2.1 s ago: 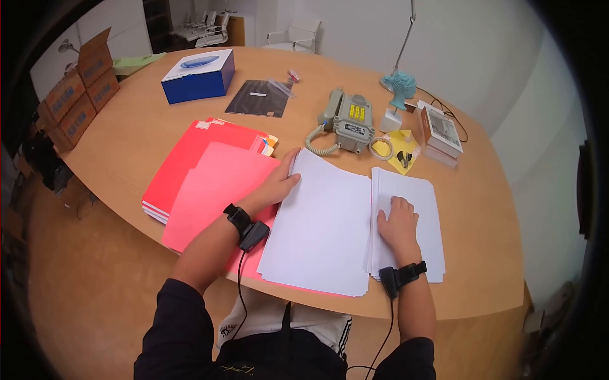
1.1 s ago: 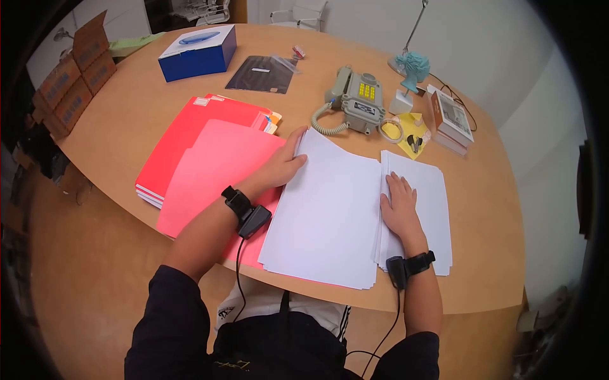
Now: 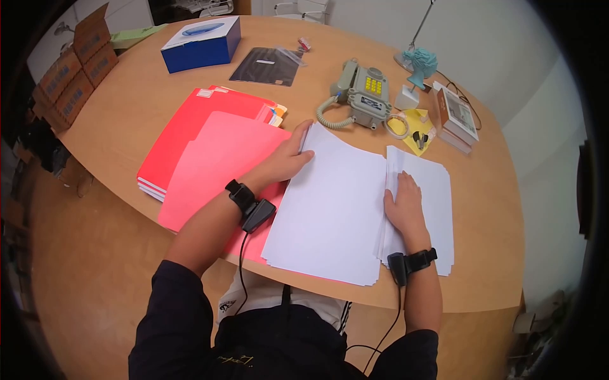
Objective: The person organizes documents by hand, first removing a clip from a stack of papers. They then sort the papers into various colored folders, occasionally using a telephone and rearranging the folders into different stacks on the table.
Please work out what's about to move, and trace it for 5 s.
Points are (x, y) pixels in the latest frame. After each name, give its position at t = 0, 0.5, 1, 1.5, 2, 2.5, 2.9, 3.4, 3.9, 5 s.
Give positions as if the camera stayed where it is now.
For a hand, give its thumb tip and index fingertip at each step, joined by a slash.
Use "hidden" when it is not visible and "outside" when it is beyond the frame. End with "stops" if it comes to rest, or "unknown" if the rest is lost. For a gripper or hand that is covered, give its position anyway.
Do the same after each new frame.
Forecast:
white paper sheet: (422, 210) (419, 210) (380, 214) (385, 216) (385, 217) (386, 215) (386, 214) (386, 215) (385, 212) (346, 204)
right hand: (389, 193)/(400, 175) (409, 184)/(417, 171) (392, 184)/(391, 178) (406, 185)/(425, 168) (406, 185)/(420, 173) (415, 186)/(425, 174) (414, 187)/(426, 174) (415, 184)/(426, 172) (414, 184)/(422, 173) (393, 184)/(399, 166)

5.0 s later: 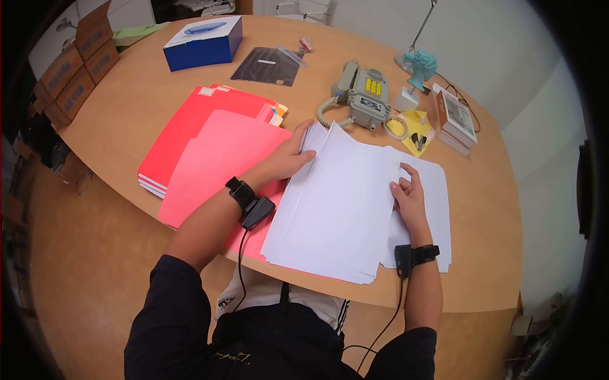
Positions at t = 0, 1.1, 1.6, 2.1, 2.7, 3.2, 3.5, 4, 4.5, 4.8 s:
white paper sheet: (344, 203) (331, 204) hidden hidden hidden hidden hidden hidden hidden hidden
white paper sheet: (424, 211) (424, 211) (424, 211) (421, 209) (419, 208) (419, 208) (420, 208) (419, 211) (410, 210) (410, 209)
right hand: (391, 184)/(398, 166) (395, 185)/(402, 168) (387, 195)/(394, 183) (386, 198)/(389, 181) (387, 197)/(385, 185) (390, 191)/(397, 183) (389, 191)/(396, 185) (388, 192)/(394, 181) (392, 190)/(394, 176) (386, 186)/(393, 175)

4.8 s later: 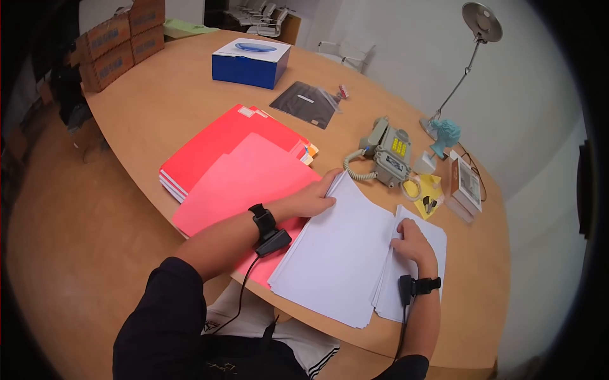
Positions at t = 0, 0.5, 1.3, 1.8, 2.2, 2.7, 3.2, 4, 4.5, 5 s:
stack of white papers: (335, 251) (338, 248) (339, 248) (339, 249) (339, 249) (327, 249) (325, 250) (320, 277) (295, 257) (331, 253)
white paper sheet: (412, 265) (416, 265) (419, 268) (422, 270) (428, 262) (393, 265) (380, 270) (373, 221) (364, 253) (339, 251)
left hand: (332, 199)/(339, 169) (334, 201)/(340, 169) (335, 201)/(340, 170) (335, 201)/(340, 170) (335, 201)/(340, 169) (335, 202)/(348, 181) (336, 202)/(346, 179) (339, 193)/(343, 180) (339, 182)/(344, 177) (334, 198)/(341, 178)
right hand: (393, 242)/(402, 233) (398, 239)/(404, 227) (403, 237)/(406, 238) (406, 236)/(409, 240) (420, 231)/(422, 242) (386, 247)/(390, 242) (404, 248)/(416, 238) (414, 225)/(415, 226) (405, 236)/(408, 240) (388, 250)/(393, 257)

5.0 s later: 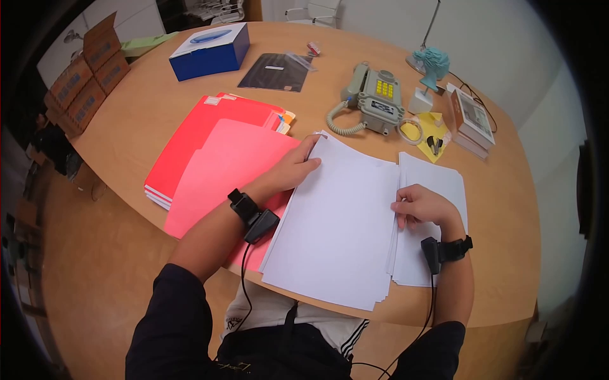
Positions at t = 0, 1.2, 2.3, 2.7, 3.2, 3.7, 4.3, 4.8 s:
left hand: (319, 161)/(322, 138) (317, 160)/(313, 128) (302, 156)/(320, 140) (308, 153)/(322, 134) (308, 153)/(319, 137) (310, 158)/(321, 137) (309, 164)/(323, 149) (310, 164)/(322, 151)
right hand: (393, 207)/(401, 214) (328, 315)/(349, 300) (339, 299)/(349, 291) (341, 295)/(350, 290) (344, 294)/(350, 288) (391, 213)/(404, 211) (403, 202)/(419, 202) (400, 200)/(417, 202)

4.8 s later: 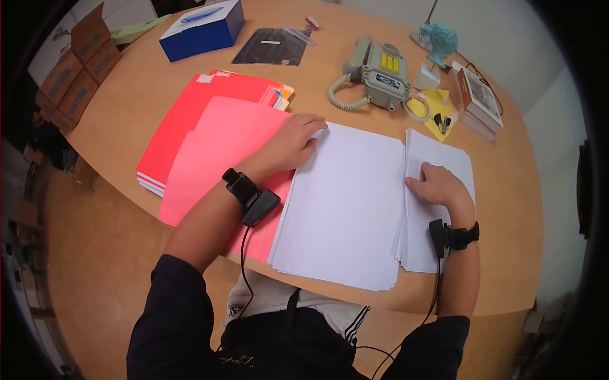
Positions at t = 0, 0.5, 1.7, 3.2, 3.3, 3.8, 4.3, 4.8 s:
right hand: (408, 180)/(425, 183) (412, 182)/(425, 180) (425, 182)/(427, 183) (419, 181)/(422, 186) (414, 182)/(420, 187) (408, 120)/(414, 111) (367, 75)/(381, 61) (365, 73)/(381, 63)

